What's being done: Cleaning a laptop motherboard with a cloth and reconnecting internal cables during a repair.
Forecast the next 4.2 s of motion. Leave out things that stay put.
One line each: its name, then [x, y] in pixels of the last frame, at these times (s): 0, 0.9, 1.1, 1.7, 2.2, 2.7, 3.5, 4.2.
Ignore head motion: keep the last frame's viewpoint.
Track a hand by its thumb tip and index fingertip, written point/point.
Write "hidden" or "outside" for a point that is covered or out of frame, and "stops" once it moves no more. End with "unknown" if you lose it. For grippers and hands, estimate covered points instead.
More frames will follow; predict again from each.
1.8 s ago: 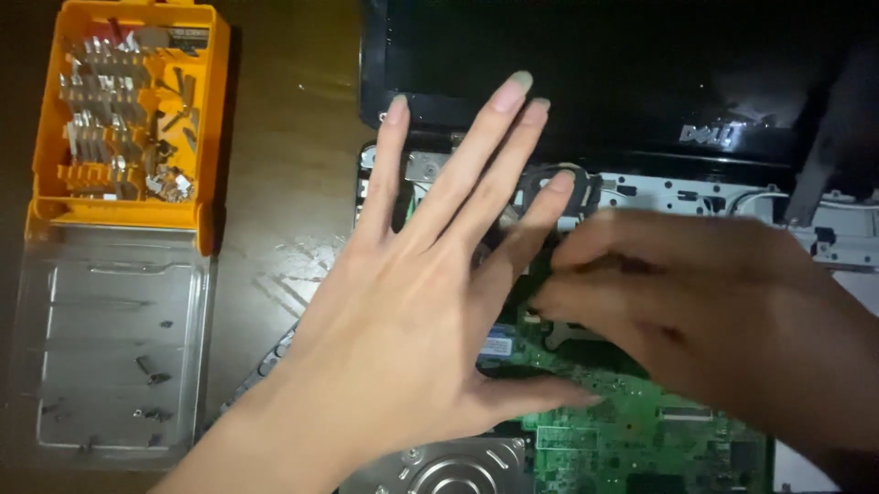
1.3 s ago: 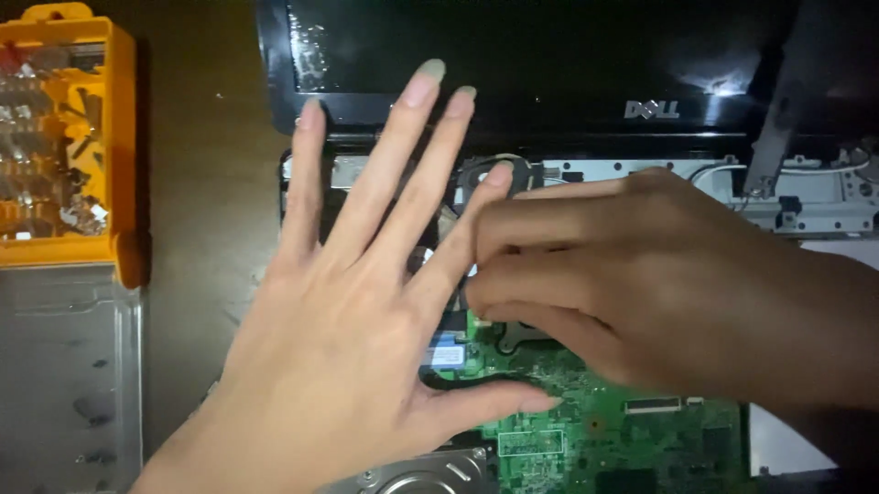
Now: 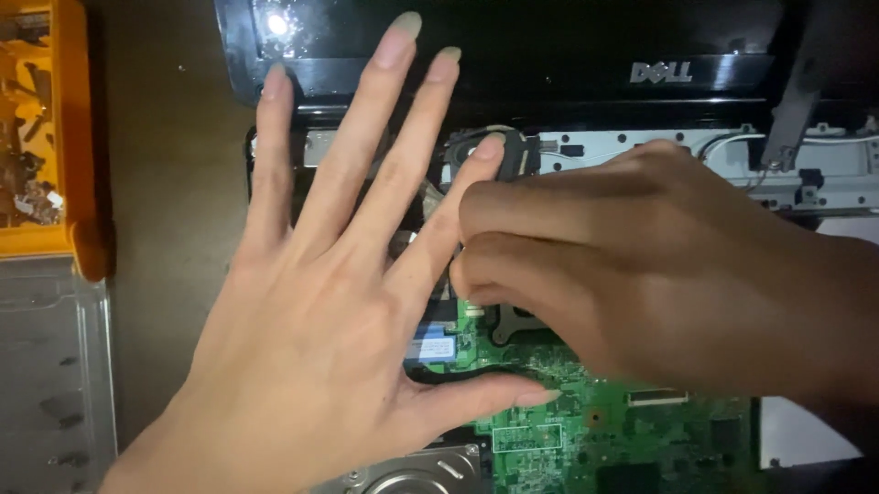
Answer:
thin speaker cable with white connector: [472, 305] hidden hidden hidden hidden [472, 307] [503, 250] [503, 250]
left hand: [563, 401]/[505, 114] [568, 403]/[513, 107] [570, 399]/[513, 106] [562, 400]/[503, 108] [560, 415]/[510, 128] [562, 405]/[508, 131] [554, 408]/[523, 117] [517, 294]/[495, 123]

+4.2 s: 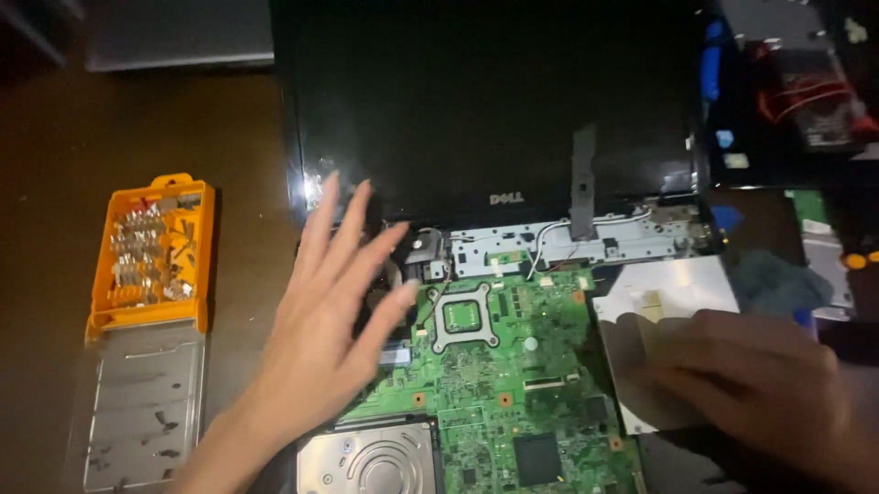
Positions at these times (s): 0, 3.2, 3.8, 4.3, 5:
blue-grey cleaning cloth: [783, 285] hidden [261, 342] [239, 357] [442, 327]
left hand: [419, 296]/[408, 225] [246, 240]/[217, 195] [186, 213]/[155, 255] [171, 224]/[150, 258] [356, 369]/[329, 227]
right hand: [653, 378]/[657, 359] [471, 331]/[449, 288] [342, 485]/[338, 381] [335, 483]/[302, 376] [490, 464]/[450, 340]

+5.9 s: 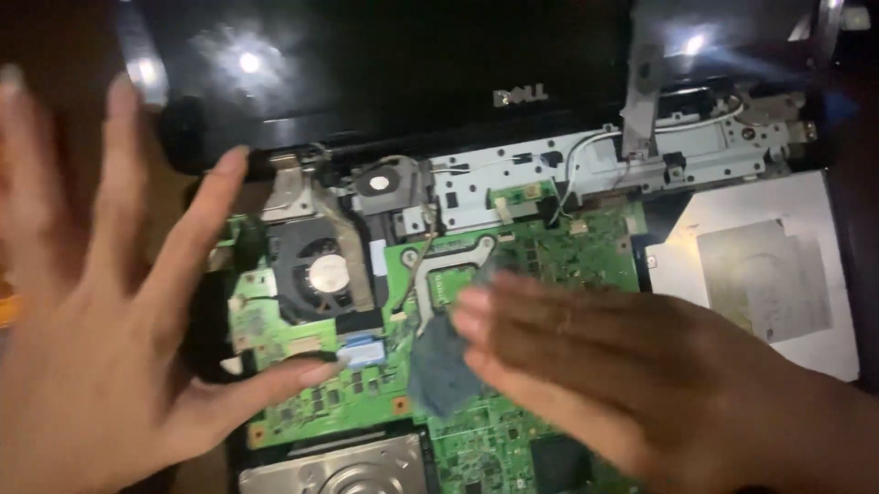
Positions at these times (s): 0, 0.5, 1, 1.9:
blue-grey cleaning cloth: [456, 349] [510, 317] [552, 320] [595, 352]
right hand: [527, 463]/[471, 345] [589, 428]/[537, 325] [621, 365]/[566, 310] outside/[590, 444]

